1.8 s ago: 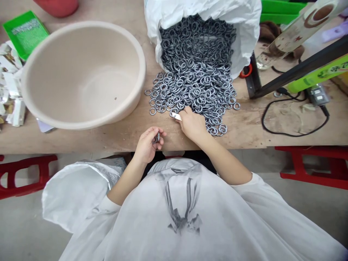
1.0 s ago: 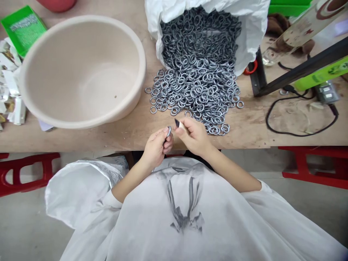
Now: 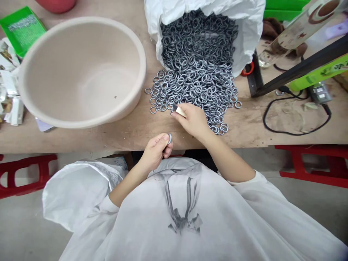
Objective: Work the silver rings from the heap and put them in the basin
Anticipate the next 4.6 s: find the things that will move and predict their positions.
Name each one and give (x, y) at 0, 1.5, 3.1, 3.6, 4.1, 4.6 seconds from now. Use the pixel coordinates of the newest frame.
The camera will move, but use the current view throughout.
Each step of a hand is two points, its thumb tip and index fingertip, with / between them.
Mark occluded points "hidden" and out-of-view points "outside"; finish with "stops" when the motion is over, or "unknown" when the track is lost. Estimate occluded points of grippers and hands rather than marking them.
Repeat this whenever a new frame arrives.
small white-handled blade: (180, 111) (178, 129) hidden hidden (186, 128) (184, 134)
silver ring: (173, 112) (167, 132) hidden hidden hidden hidden
silver ring: (153, 110) (153, 110) (153, 110) (163, 120) (172, 129) (175, 134)
left hand: (171, 134)/(169, 146) (166, 123)/(166, 136) unknown
right hand: (170, 115)/(173, 116) (172, 132)/(178, 136) (191, 115)/(192, 129) (194, 121)/(194, 134) (174, 132)/(176, 132) (172, 141)/(172, 131)

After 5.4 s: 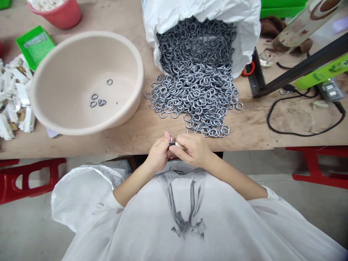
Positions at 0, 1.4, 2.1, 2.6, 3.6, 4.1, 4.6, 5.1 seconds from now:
small white-handled blade: (175, 144) (199, 130) (193, 142) (195, 136) (183, 151) (192, 131) (167, 130) (183, 133)
silver ring: (172, 140) (103, 108) stops
silver ring: hidden (186, 143) (185, 143) (182, 143) (178, 144) (179, 153) (148, 142) hidden
left hand: (168, 130)/(170, 148) (175, 114)/(172, 104) (183, 139)/(181, 143) (181, 138)/(180, 149) (178, 141)/(176, 150) (178, 150)/(179, 160) (150, 136)/(151, 137) (175, 139)/(175, 130)
right hand: (170, 147)/(181, 151) (196, 132)/(196, 137) (185, 146)/(187, 145) (187, 140)/(184, 138) (175, 155)/(185, 156) (182, 133)/(187, 139) (170, 130)/(170, 131) (174, 129)/(175, 136)

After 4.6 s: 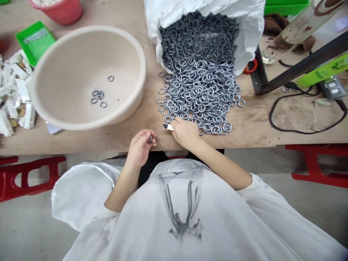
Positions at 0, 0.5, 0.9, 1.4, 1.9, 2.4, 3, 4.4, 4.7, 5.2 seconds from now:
small white-handled blade: (169, 127) (186, 128) (189, 133) (180, 137) (184, 129) (187, 122) (193, 128) (176, 123) (183, 120) (186, 129)
silver ring: hidden (180, 130) (179, 134) (176, 131) (178, 145) (160, 136) hidden hidden hidden hidden
silver ring: hidden hidden hidden hidden hidden (180, 132) (180, 135) (156, 140) (161, 136) hidden
left hand: (152, 132)/(153, 134) (178, 134)/(177, 126) (179, 133)/(182, 133) (177, 126)/(174, 140) (175, 137)/(173, 152) (162, 128)/(164, 130) (181, 128)/(177, 140) (158, 135)/(156, 142) (165, 127)/(159, 137) (177, 126)/(175, 133)
right hand: (172, 127)/(171, 128) (177, 124)/(178, 132) (180, 137)/(173, 134) (179, 140)/(184, 144) (186, 119)/(190, 131) (175, 123)/(182, 129) (183, 129)/(181, 131) (174, 127)/(178, 125) (177, 121)/(181, 125) (177, 129)/(176, 127)

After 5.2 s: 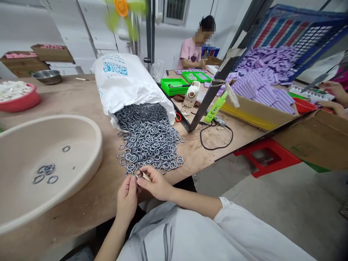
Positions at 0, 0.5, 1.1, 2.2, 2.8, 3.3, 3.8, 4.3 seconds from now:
small white-handled blade: (146, 176) (145, 164) (140, 181) (158, 163) (155, 171) (144, 171) (139, 180) (140, 179)
silver ring: (136, 178) (135, 179) (136, 179) (62, 151) hidden hidden hidden hidden
left hand: (137, 177)/(139, 182) (136, 174)/(137, 183) (134, 177)/(137, 186) (55, 152)/(60, 155) (132, 177)/(130, 179) (136, 173)/(140, 178) (135, 173)/(136, 182) (136, 174)/(135, 184)
right hand: (137, 179)/(137, 177) (139, 170)/(142, 174) (137, 184)/(146, 189) (150, 166)/(155, 169) (148, 174)/(149, 174) (136, 177)/(136, 175) (135, 185)/(145, 186) (136, 183)/(147, 186)

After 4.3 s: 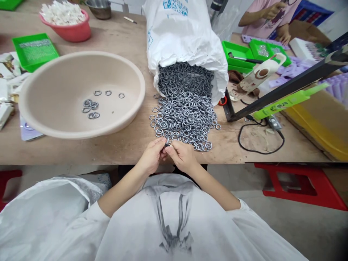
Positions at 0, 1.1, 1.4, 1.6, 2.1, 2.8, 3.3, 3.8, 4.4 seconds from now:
small white-handled blade: (169, 145) (236, 137) (233, 139) (232, 139) (234, 139) (233, 140) (232, 140) (203, 143) (179, 143)
left hand: (170, 138)/(164, 147) (141, 124)/(136, 109) (175, 115)/(168, 105) (167, 102)/(161, 97) (166, 122)/(160, 114) (167, 112)/(165, 109) (146, 132)/(148, 129) (156, 145)/(155, 145) (169, 142)/(167, 154)
right hand: (166, 147)/(172, 154) (233, 138)/(227, 146) (232, 140)/(227, 148) (232, 140)/(227, 148) (233, 141)/(227, 148) (233, 142)/(226, 146) (232, 142)/(226, 146) (201, 144)/(197, 146) (168, 148)/(167, 145)

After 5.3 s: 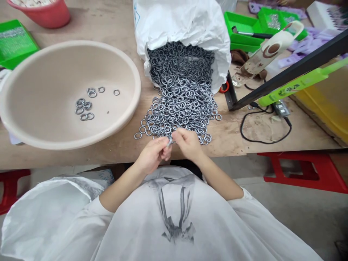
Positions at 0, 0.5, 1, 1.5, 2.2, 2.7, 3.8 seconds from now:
small white-handled blade: hidden hidden (170, 144) (184, 128) (182, 131) (174, 139) hidden
silver ring: (169, 141) (107, 112) (115, 88) stops
left hand: (174, 140)/(166, 153) (109, 115)/(107, 92) (150, 138)/(153, 133) (173, 131)/(171, 133) (175, 131)/(173, 140) (171, 131)/(168, 142) (141, 136)/(143, 137)
right hand: (175, 132)/(182, 142) (182, 126)/(186, 138) (171, 144)/(171, 144) (176, 125)/(176, 131) (174, 132)/(171, 130) (173, 141)/(178, 151) unknown

